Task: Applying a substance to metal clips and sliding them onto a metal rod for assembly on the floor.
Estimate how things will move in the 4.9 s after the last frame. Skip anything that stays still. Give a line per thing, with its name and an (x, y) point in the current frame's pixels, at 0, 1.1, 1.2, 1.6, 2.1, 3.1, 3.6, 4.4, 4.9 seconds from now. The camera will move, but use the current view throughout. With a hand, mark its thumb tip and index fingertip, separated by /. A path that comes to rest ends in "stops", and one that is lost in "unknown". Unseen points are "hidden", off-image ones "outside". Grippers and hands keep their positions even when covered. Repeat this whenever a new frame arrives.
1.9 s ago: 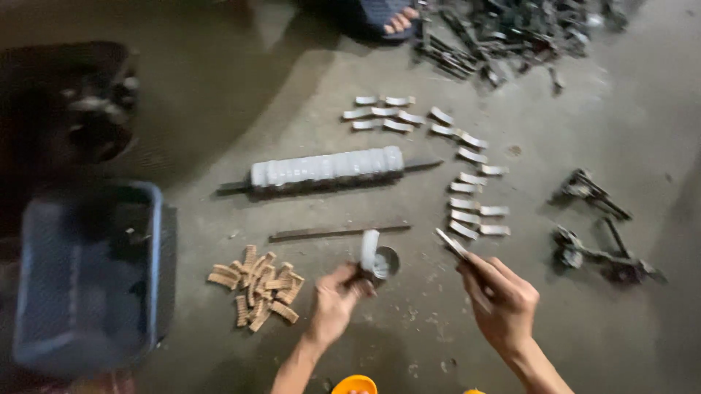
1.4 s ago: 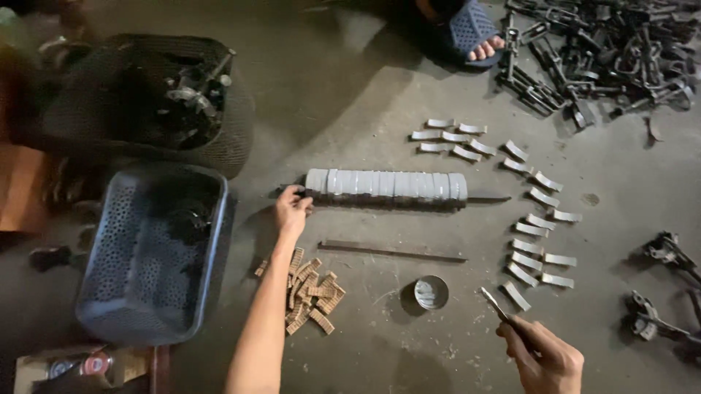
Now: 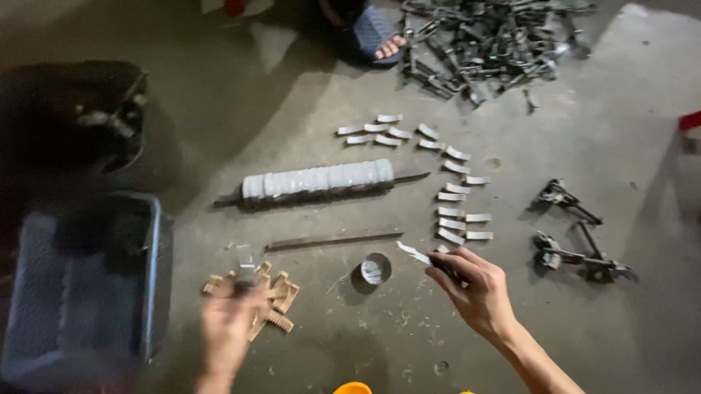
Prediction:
thin metal spatula: (419, 257) (433, 301) (432, 300) (434, 304) (431, 301) (453, 276) (428, 266) (423, 259) (431, 274)
small round cup of paste: (375, 269) (375, 269) (375, 269) (375, 269) (375, 269) (375, 269) (375, 269) (377, 273) (393, 300)
curved metal clip: (246, 274) (411, 278) (412, 278) (413, 280) (415, 284) (412, 291) (276, 217) (238, 193) (238, 193)
left hand: (256, 300)/(256, 296) (413, 319)/(407, 304) (413, 321)/(409, 305) (415, 320)/(412, 314) (416, 328)/(409, 316) (406, 331)/(411, 321) (290, 238)/(289, 229) (374, 297)/(367, 239) (282, 267)/(275, 250)
right hand: (430, 272)/(431, 257) (446, 311)/(449, 311) (446, 310)/(450, 318) (451, 319)/(452, 321) (449, 311)/(452, 320) (471, 295)/(461, 292) (445, 289)/(441, 271) (435, 278)/(432, 267) (444, 291)/(446, 282)

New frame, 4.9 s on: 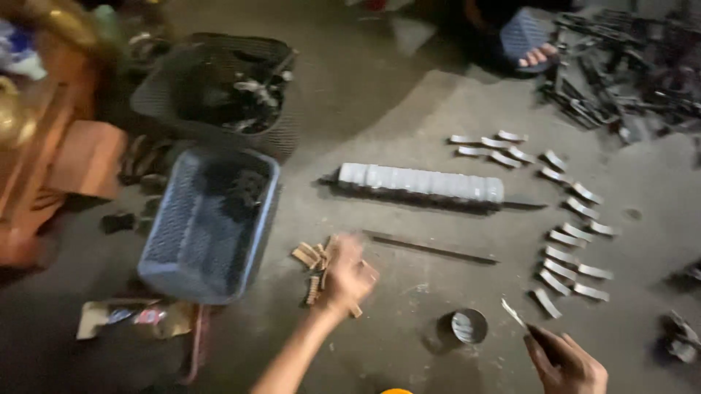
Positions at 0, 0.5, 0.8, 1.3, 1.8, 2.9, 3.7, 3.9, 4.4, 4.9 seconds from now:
thin metal spatula: (518, 318) (496, 324) (516, 312) (535, 328) (535, 327) (537, 338) (549, 329) (533, 326) (520, 324) (523, 316)
curved metal clip: hidden (239, 208) (262, 212) (503, 302) (513, 307) (518, 344) (489, 257) (491, 252) stops
curved metal clip: hidden hidden hidden hidden hidden hidden hidden hidden (241, 201) (229, 178)
left hand: (367, 257)/(367, 239) (246, 209)/(236, 207) (262, 230)/(261, 229) (495, 348)/(492, 336) (499, 352)/(499, 337) (486, 370)/(497, 352) (481, 280)/(477, 269) (480, 280)/(474, 274) (248, 197)/(243, 196) (234, 188)/(229, 185)
right hand: (530, 343)/(534, 334) (506, 347)/(511, 334) (525, 336)/(535, 321) (554, 351)/(546, 366) (555, 349)/(545, 352) (551, 357)/(544, 363) (561, 347)/(542, 349) (546, 343)/(527, 350) (535, 346)/(529, 348) (528, 338)/(535, 326)

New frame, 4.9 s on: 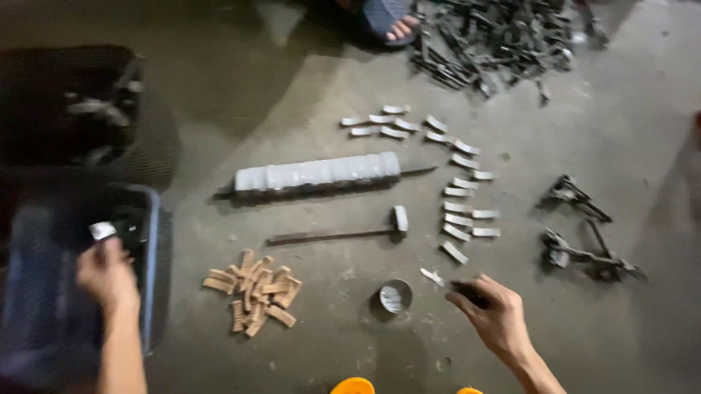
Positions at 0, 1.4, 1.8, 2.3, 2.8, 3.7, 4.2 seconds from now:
thin metal spatula: (441, 281) (462, 298) (465, 291) (459, 298) (458, 304) (465, 294) (449, 312)
curved metal clip: (103, 235) (429, 279) (427, 281) (436, 288) (432, 285) (449, 314) (434, 290)
left hand: (115, 245)/(107, 243) (431, 326)/(429, 312) (428, 325)/(426, 310) (443, 329)/(432, 318) (438, 327)/(431, 317) (427, 345)/(436, 328) (429, 327)/(436, 311)
right hand: (450, 299)/(453, 287) (476, 312)/(477, 292) (486, 303)/(484, 287) (481, 312)/(479, 309) (479, 322)/(478, 317) (484, 306)/(484, 319) (466, 326)/(457, 326)

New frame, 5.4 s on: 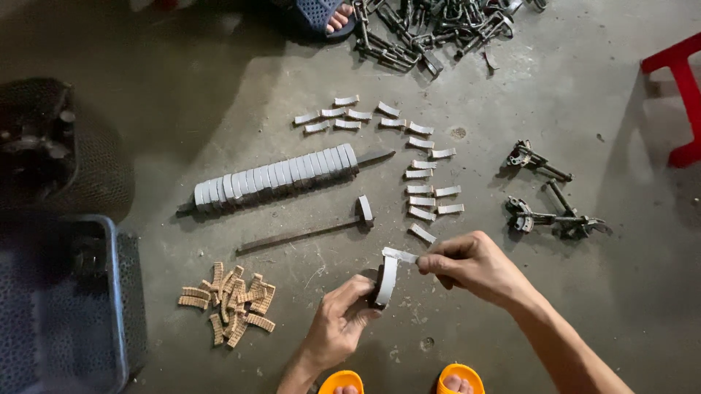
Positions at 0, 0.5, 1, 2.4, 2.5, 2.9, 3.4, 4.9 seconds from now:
thin metal spatula: (405, 257) (409, 249) (411, 255) (388, 283) (388, 285) (391, 288) (396, 288) (400, 260)
curved metal clip: (387, 280) (352, 219) (358, 209) stops
curved metal clip: hidden hidden hidden hidden hidden hidden (97, 266) (369, 255)
left hand: (378, 315)/(382, 297) (357, 240)/(350, 228) (388, 311)/(355, 249) (381, 296)/(346, 257) (380, 297)/(345, 257) (275, 283)/(270, 278) (112, 259)/(96, 264) (384, 296)/(376, 287)
right hand: (420, 265)/(423, 276) (419, 261)/(414, 268) (421, 274)/(422, 261) (403, 291)/(400, 297) (404, 292)/(398, 293) (406, 297)/(405, 293) (409, 290)/(407, 280) (416, 274)/(413, 278)

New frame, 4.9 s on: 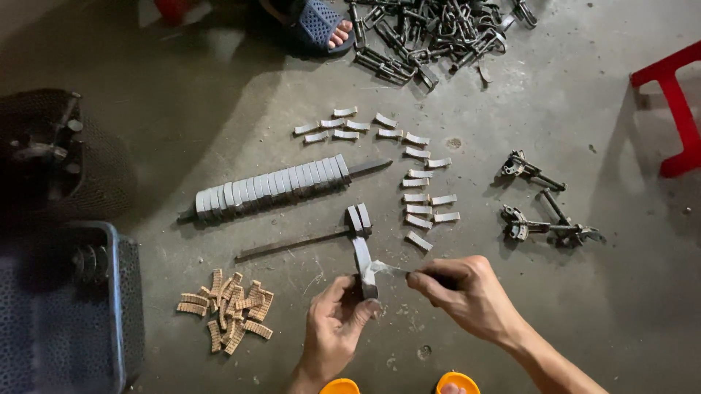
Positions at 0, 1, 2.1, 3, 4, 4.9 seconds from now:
curved metal clip: (365, 266) (383, 292) (349, 220) stops
curved metal clip: hidden hidden hidden (67, 266) (369, 268) (381, 285)
left hand: (380, 307)/(371, 298) (376, 330)/(379, 308) (329, 256)/(325, 242) (93, 287)/(69, 283) (378, 311)/(373, 297) (375, 323)/(374, 303)
right hand: (411, 285)/(408, 290) (420, 289)/(417, 294) (419, 280)/(412, 290) (407, 283)/(407, 273) (406, 281)/(404, 286) (413, 286)/(419, 299)

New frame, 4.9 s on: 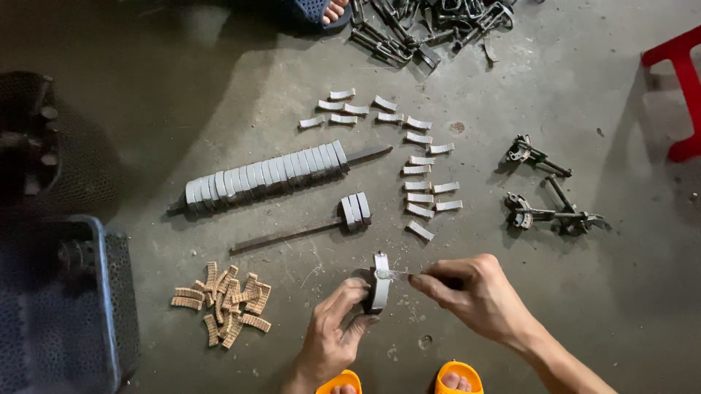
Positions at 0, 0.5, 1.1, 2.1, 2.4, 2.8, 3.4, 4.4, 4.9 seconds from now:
thin metal spatula: (401, 275) (423, 251) (398, 265) (386, 258) (390, 246) (377, 277) (385, 285) (399, 272) (382, 284)
curved metal clip: (380, 282) (384, 288) (339, 210) stops
curved metal clip: hidden hidden hidden (77, 259) (184, 298) (354, 261) (356, 263) (378, 293) (370, 269)
left hand: (374, 320)/(373, 300) (379, 320)/(380, 300) (340, 243)/(340, 231) (87, 275)/(72, 270) (182, 288)/(182, 285) (367, 304)/(360, 286) (366, 304)/(359, 290) (370, 327)/(366, 306) (375, 308)/(372, 288)
right hand: (414, 284)/(421, 296) (438, 260)/(433, 275) (412, 274)/(410, 286) (395, 270)/(401, 267) (406, 259)/(403, 265) (394, 286)/(393, 296) (406, 295)/(407, 299) (413, 282)/(417, 292) (394, 291)/(398, 306)

